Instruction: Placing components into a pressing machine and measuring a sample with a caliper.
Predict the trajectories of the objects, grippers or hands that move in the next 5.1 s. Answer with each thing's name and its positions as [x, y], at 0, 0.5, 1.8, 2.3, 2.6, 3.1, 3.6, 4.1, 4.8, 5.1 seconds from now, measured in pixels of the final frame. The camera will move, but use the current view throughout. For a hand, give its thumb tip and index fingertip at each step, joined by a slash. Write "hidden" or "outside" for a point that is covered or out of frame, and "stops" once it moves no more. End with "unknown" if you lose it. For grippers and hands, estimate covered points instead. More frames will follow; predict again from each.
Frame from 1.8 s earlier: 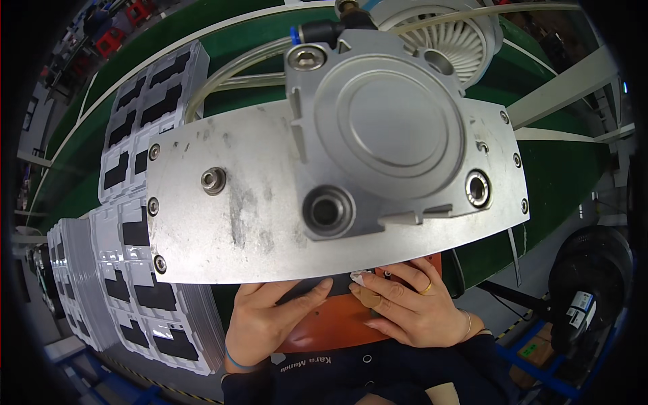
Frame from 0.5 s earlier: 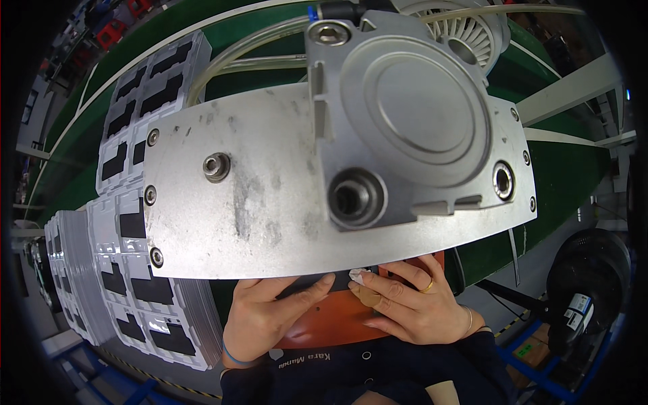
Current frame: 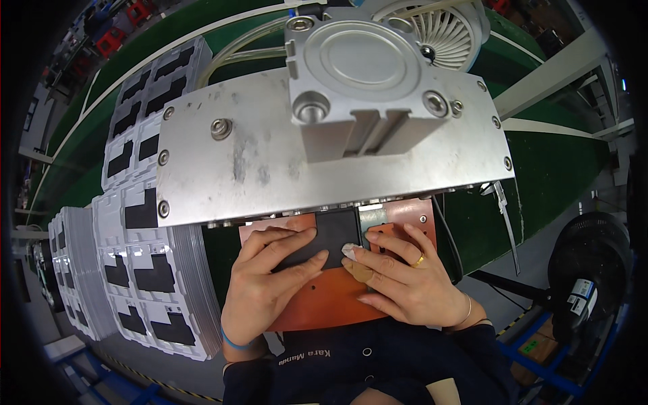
black L-shaped battery cell: [322, 246] [325, 245] [114, 219] [109, 224] stops
black L-shaped battery cell: [142, 214] [142, 214] [142, 214] [146, 211] [139, 260] [320, 305] [324, 304] [325, 300] [326, 253] [326, 244]
left hand: [317, 275]/[324, 254] [314, 270]/[324, 253] [106, 216]/[94, 209] [154, 193]/[140, 203] [139, 241]/[126, 262] [320, 306]/[303, 289] [324, 325]/[327, 307] [322, 323]/[327, 308] [322, 281]/[326, 255] [322, 276]/[329, 248]
right hand: [362, 299]/[351, 265] [423, 254]/[421, 227] [327, 320]/[325, 316] [332, 333]/[329, 329] [397, 306]/[401, 299] [360, 284]/[356, 273] [352, 273]/[343, 261] [369, 273]/[353, 264] [375, 290]/[363, 266] [370, 296]/[356, 263]

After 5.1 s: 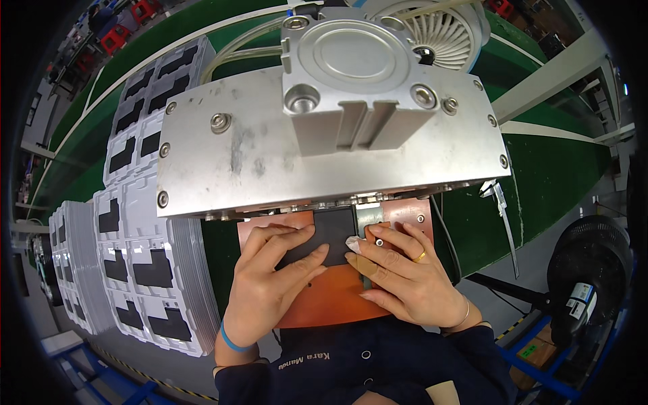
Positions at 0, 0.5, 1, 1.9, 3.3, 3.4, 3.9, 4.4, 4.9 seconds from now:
black L-shaped battery cell: [322, 241] [323, 248] [321, 245] [288, 319] [144, 209] stops
black L-shaped battery cell: [153, 272] [153, 272] [153, 272] [153, 272] [147, 277] [169, 303] [319, 294] [326, 295] [324, 293]
left hand: [319, 274]/[325, 246] [315, 276]/[323, 249] [316, 280]/[326, 251] [258, 338]/[235, 303] [155, 269]/[140, 280] [179, 290]/[158, 305] [317, 309]/[302, 289] [314, 320]/[318, 302] [312, 320]/[318, 303]
right hand: [366, 295]/[353, 261] [362, 298]/[352, 264] [363, 297]/[354, 265] [320, 322]/[325, 310] [381, 327]/[382, 320] [409, 301]/[411, 294] [352, 279]/[346, 270] [349, 265]/[342, 252] [366, 269]/[351, 263]

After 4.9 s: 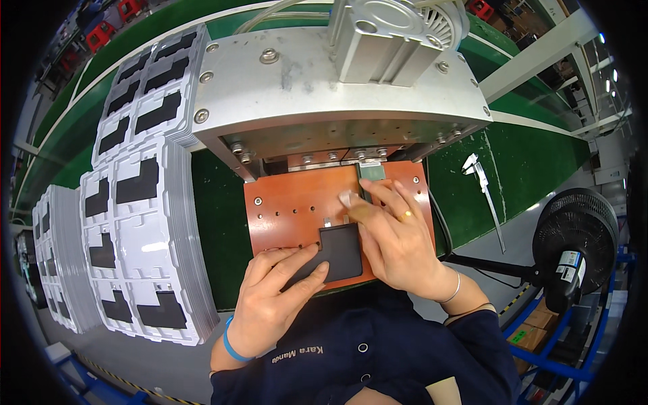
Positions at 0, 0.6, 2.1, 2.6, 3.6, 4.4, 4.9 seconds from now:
black L-shaped battery cell: [329, 258] [327, 205] [327, 202] [336, 263] [145, 252] stops
left hand: [317, 289]/[324, 267] [315, 237]/[326, 211] [315, 233]/[325, 213] [304, 301]/[310, 283] [133, 251]/[127, 240] [126, 172]/[122, 171] [95, 231]/[96, 237]
right hand: [369, 229]/[356, 220] [375, 248]/[365, 220] [384, 244]/[381, 201] [342, 274]/[352, 273] outside outside outside

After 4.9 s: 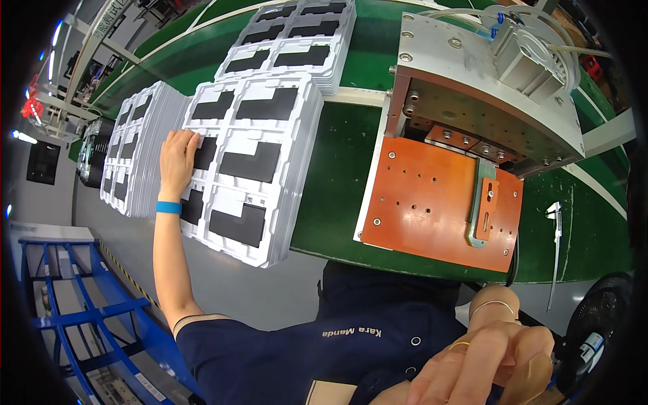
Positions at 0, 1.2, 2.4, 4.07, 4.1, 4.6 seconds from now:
black L-shaped battery cell: [202, 155] [427, 228] [425, 228] [430, 200] [430, 200] [436, 198]
left hand: [196, 134]/[193, 141] [409, 251]/[418, 221] [398, 256]/[421, 238] [419, 213]/[440, 191] [419, 213]/[441, 191] [424, 210]/[442, 196]
right hand: outside [456, 225]/[456, 211] [481, 224]/[480, 206] [452, 255]/[454, 216] [452, 255]/[454, 216] [473, 240]/[490, 218]

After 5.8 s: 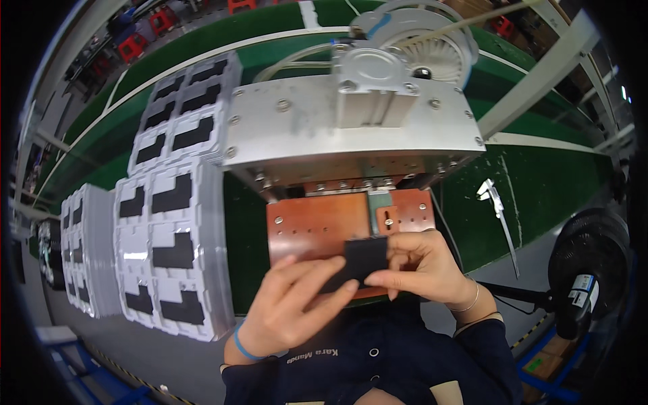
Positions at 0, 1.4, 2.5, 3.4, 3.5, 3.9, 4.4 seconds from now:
black L-shaped battery cell: [354, 265] [133, 253] stops
black L-shaped battery cell: [140, 302] [145, 294] [342, 263] [342, 261] [343, 262] [345, 264] [344, 273]
left hand: [328, 295]/[352, 281] [133, 283]/[134, 287] [203, 240]/[197, 239] [108, 240]/[113, 236] [87, 252]/[89, 240] [305, 304]/[300, 281] [330, 299]/[341, 278]
right hand: [376, 275]/[373, 245] [303, 313]/[294, 303] [373, 284]/[372, 267] [378, 276]/[378, 260] [389, 275]/[392, 258] [393, 267]/[396, 253] [366, 261]/[361, 250]

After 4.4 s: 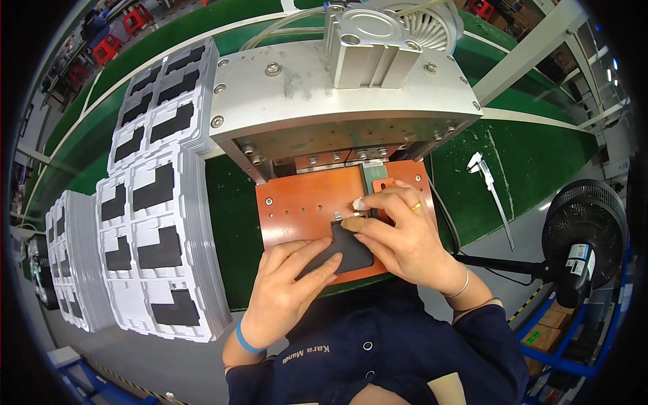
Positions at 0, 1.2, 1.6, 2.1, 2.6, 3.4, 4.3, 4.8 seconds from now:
black L-shaped battery cell: [339, 253] [345, 257] [344, 258] [340, 255] [331, 214] [330, 234] [329, 236] [328, 213]
left hand: [328, 281]/[339, 256] [330, 283]/[337, 262] [329, 284]/[336, 263] [325, 283]/[335, 262] [320, 241]/[332, 214] [322, 236]/[335, 214] [323, 233]/[335, 211] [322, 234]/[330, 215]
right hand: [362, 236]/[356, 224] [375, 238]/[367, 232] [371, 233]/[352, 217] [383, 229]/[366, 204] [380, 246]/[368, 217] [378, 255]/[361, 219] [376, 253]/[360, 221] [374, 248]/[360, 220]

